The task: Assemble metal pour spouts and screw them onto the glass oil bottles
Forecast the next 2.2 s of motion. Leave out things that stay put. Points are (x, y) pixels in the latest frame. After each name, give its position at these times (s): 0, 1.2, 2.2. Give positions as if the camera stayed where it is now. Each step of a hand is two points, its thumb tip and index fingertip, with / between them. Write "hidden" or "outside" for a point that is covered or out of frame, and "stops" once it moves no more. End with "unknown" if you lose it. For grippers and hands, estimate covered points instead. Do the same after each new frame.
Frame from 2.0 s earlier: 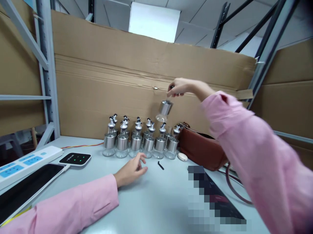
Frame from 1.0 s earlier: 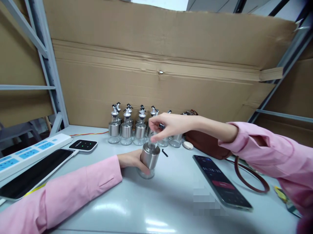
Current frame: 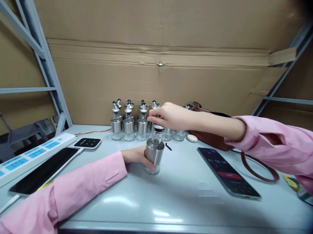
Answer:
glass oil bottle with steel sleeve: (154, 154) (151, 151) (173, 124)
metal pour spout: (158, 125) (152, 128) (178, 103)
left hand: (155, 174)/(158, 161) (156, 170)/(160, 157) (158, 162)/(159, 152)
right hand: (148, 119)/(157, 124) (146, 122)/(150, 127) (175, 100)/(173, 100)

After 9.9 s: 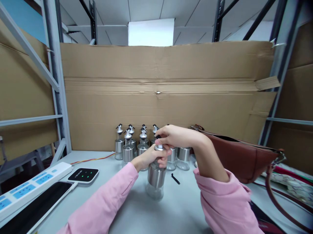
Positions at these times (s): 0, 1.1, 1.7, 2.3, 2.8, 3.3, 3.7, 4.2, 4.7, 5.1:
glass oil bottle with steel sleeve: (156, 177) (118, 147) (114, 154) stops
metal pour spout: (159, 144) (182, 131) (179, 138) (159, 139) (155, 148) (157, 178) (160, 183) (160, 188) stops
left hand: (172, 152)/(166, 153) (131, 127)/(120, 130) (122, 135)/(116, 139) (119, 119)/(118, 121) (161, 157)/(158, 159) (161, 189)/(159, 191) (161, 193)/(159, 193) (162, 193)/(158, 189) (161, 193)/(160, 193) (162, 192)/(160, 192)
right hand: (157, 142)/(164, 145) (178, 124)/(187, 134) (175, 132)/(182, 142) (156, 133)/(155, 135) (155, 143)/(152, 141) (165, 180)/(160, 179) (165, 182)/(163, 179) (164, 187)/(157, 181) (165, 188)/(160, 181) (165, 188)/(160, 184)

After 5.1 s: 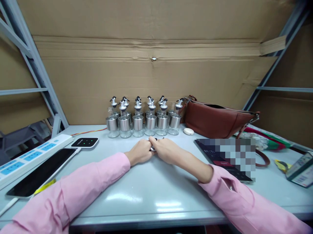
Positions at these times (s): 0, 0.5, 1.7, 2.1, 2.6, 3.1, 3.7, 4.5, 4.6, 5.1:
left hand: (154, 150)/(153, 151) (158, 153)/(151, 151) (158, 154)/(151, 155) (157, 155)/(150, 155) (154, 153)/(150, 154) (155, 156)/(151, 155) (154, 152)/(151, 151) (151, 148)/(152, 143) (151, 149)/(152, 144) (154, 151)/(155, 147)

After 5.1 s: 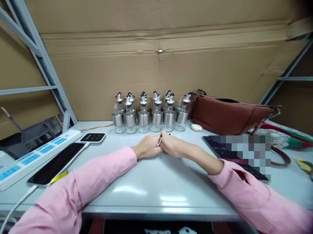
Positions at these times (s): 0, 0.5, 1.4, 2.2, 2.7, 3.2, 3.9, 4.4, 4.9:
metal pour spout: (160, 141) (160, 144) (160, 143) (158, 138) (155, 137) (154, 137) (154, 132) stops
left hand: (161, 147)/(161, 142) (158, 147)/(160, 145) (159, 147)/(158, 145) (156, 141)/(155, 141) (156, 140)/(153, 141) (155, 140)/(153, 141) (155, 135)/(154, 129) stops
right hand: (162, 144)/(161, 141) (165, 145)/(160, 147) (164, 145)/(160, 143) (160, 143)/(160, 139) (162, 141)/(163, 142) (160, 145)/(160, 146) (161, 144)/(161, 146) (164, 143)/(163, 145) (179, 136)/(175, 140)

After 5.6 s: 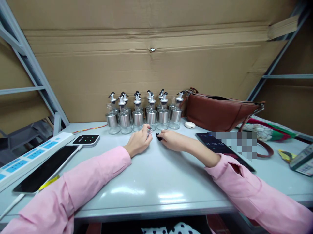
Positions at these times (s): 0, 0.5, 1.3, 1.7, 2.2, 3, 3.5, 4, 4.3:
left hand: (151, 134)/(150, 129) (154, 136)/(152, 134) (155, 135)/(155, 132) (154, 136)/(152, 136) (153, 135)/(151, 136) (153, 136)/(151, 136) (154, 136)/(151, 136) (151, 130)/(149, 130) (155, 128)/(154, 127)
right hand: (163, 140)/(159, 140) (155, 133)/(156, 133) (155, 133)/(157, 134) (154, 133)/(156, 135) (155, 134)/(159, 141) (163, 149)/(162, 153) (166, 154)/(165, 155) (157, 130)/(157, 136) (154, 120)/(155, 128)

